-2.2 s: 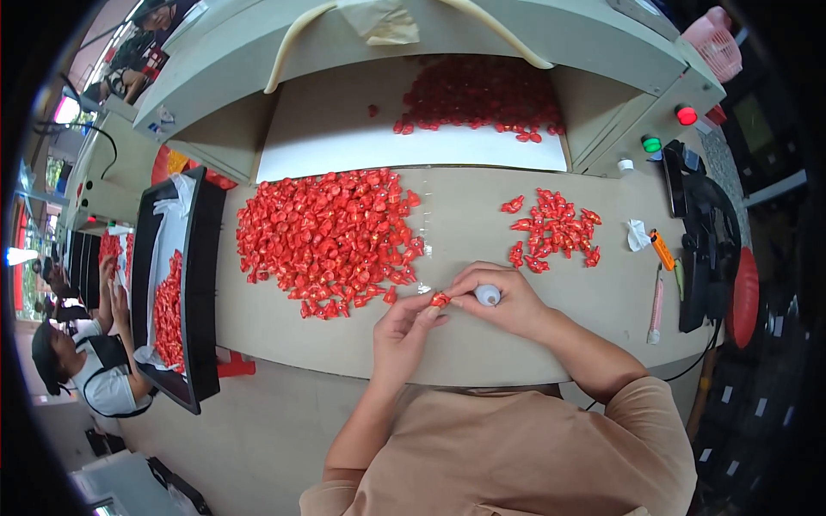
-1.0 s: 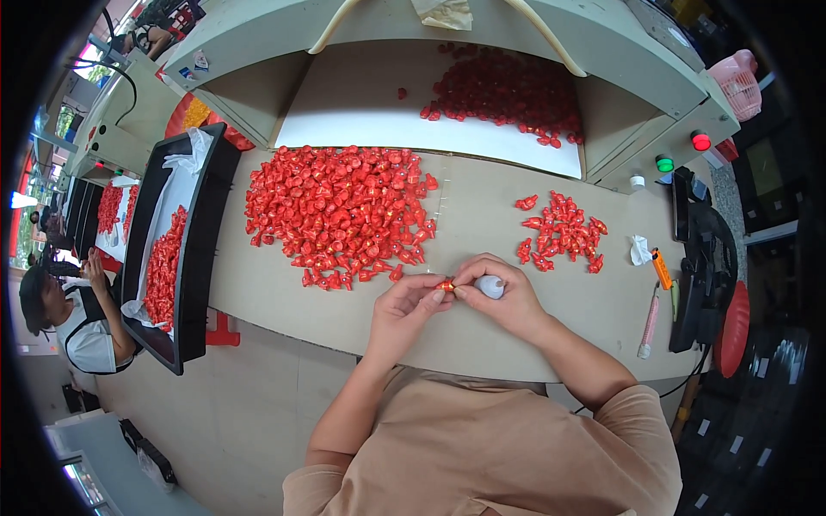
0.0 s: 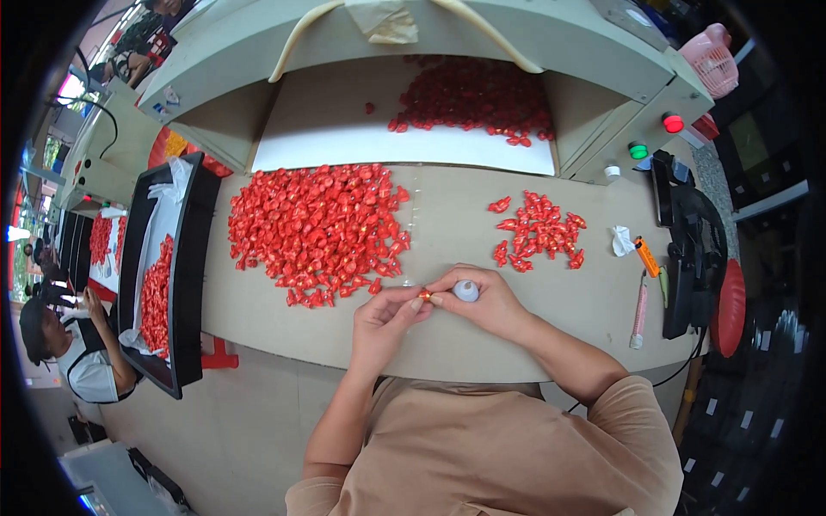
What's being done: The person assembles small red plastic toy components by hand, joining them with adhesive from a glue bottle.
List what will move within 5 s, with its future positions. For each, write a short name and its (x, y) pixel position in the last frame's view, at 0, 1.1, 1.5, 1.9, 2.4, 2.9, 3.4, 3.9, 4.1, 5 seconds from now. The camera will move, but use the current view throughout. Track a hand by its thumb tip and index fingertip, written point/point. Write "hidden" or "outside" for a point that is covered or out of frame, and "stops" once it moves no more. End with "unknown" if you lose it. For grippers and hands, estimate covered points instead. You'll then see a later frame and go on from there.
small white glue bottle: (466, 290) (497, 269) (479, 273) (482, 273) (482, 294) (469, 301) (469, 300) (469, 299) (471, 300) (466, 305)
assembled red plastic toy: (425, 295) hidden hidden hidden hidden (525, 274) stops
red plastic cone-shaped toy part: hidden hidden (413, 281) (407, 287) (415, 301) (411, 302) stops
left hand: (416, 304)/(420, 292) (412, 246)/(406, 234) (419, 289)/(411, 271) (396, 292)/(409, 274) (398, 296)/(420, 290) (396, 294)/(414, 295) unknown
right hand: (439, 300)/(433, 291) (466, 271)/(462, 257) (462, 287)/(465, 262) (480, 285)/(480, 263) (474, 311)/(484, 280) (450, 322)/(471, 290) unknown

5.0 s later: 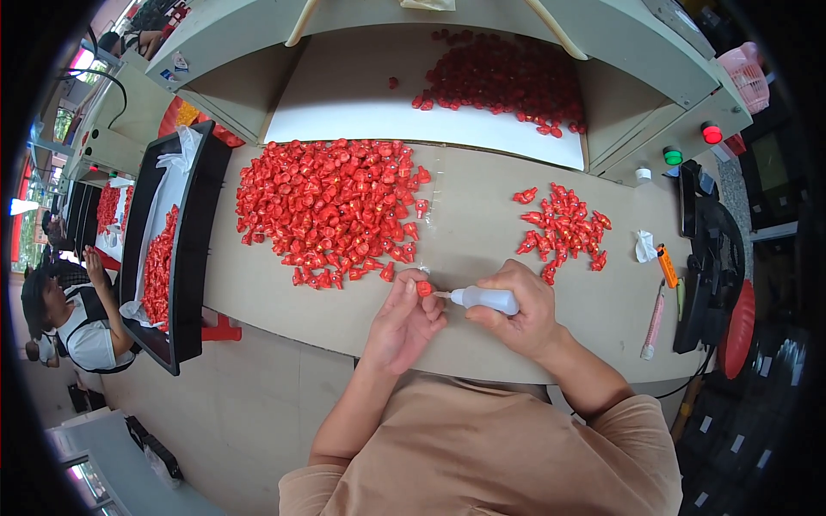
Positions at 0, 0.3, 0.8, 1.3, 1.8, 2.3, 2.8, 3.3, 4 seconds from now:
small white glue bottle: (487, 299) (486, 299) (502, 268) (541, 121) (516, 109) (478, 263) (489, 282) (508, 278) (505, 300)
red plastic cone-shaped toy part: (423, 288) (423, 289) (424, 285) (422, 288) (426, 290) (428, 286) (429, 291) (441, 290) (453, 295)
small red plastic toy cap: hidden hidden hidden hidden hidden (443, 267) (448, 287) (461, 281) (459, 296)
left hand: (409, 282)/(421, 280) (409, 282)/(421, 280) (408, 284)/(425, 279) (407, 289)/(425, 289) (413, 293)/(426, 290) (414, 295)/(429, 281) (416, 296)/(430, 285) (429, 298)/(438, 285) (442, 301)/(447, 287)
right hand: (463, 316)/(486, 291) (463, 316)/(485, 291) (489, 280)/(502, 264) (515, 127)/(520, 120) (505, 121)/(508, 115) (453, 260)/(447, 257) (457, 292)/(451, 275) (470, 290)/(470, 279) (473, 300)/(471, 289)

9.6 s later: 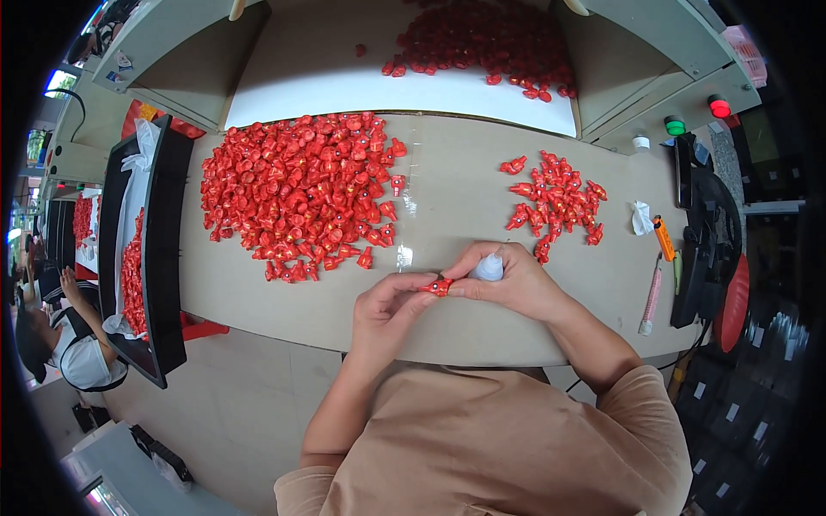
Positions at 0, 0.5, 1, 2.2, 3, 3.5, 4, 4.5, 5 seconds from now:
small white glue bottle: (488, 268) (489, 267) (546, 260) (496, 255) (499, 280) (496, 280) (500, 277) stops
right hand: (457, 290)/(452, 279) (457, 289)/(454, 279) (523, 251)/(507, 229) (491, 273)/(496, 233) (474, 306)/(498, 262) (473, 306)/(497, 263) (474, 301)/(499, 260) stops

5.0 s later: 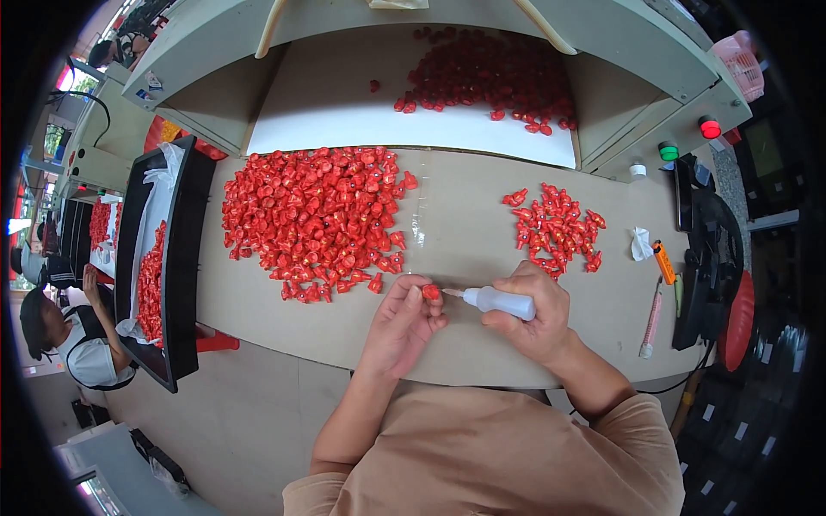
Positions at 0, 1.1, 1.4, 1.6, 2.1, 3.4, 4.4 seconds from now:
small white glue bottle: (501, 302) (524, 184) (514, 109) (498, 114) (499, 209) (493, 308) (496, 313)
red plastic cone-shaped toy part: (431, 293) (401, 297) (408, 302) (414, 303) (415, 301) (437, 300) (443, 309)
left hand: (412, 289)/(425, 284) (386, 299)/(404, 293) (394, 304)/(409, 300) (400, 305)/(415, 302) (401, 304)/(416, 299) (422, 308)/(433, 295) (437, 316)/(443, 302)
right hand: (474, 322)/(501, 287) (509, 197)/(521, 177) (505, 115)/(517, 99) (494, 121)/(500, 109) (495, 208)/(484, 191) (461, 306)/(454, 285) (467, 315)/(461, 302)

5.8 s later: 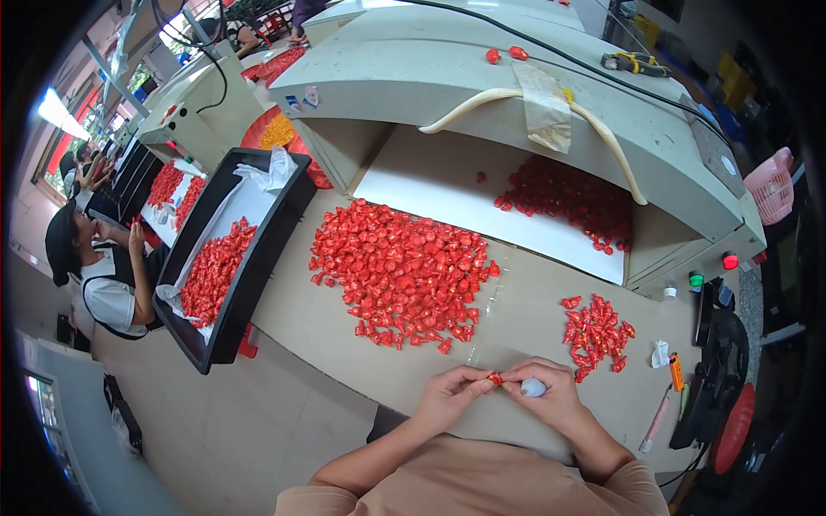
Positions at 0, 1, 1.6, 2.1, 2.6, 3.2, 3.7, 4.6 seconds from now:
small white glue bottle: (533, 387) (537, 384) (535, 390) (534, 391) (533, 391) (527, 389) (538, 384) (547, 375)
right hand: (510, 390)/(508, 376) (513, 384)/(513, 374) (511, 390)/(508, 377) (508, 391)/(506, 377) (508, 390)/(506, 377) (504, 387)/(502, 375) (515, 381)/(516, 373) (521, 375)/(523, 368)

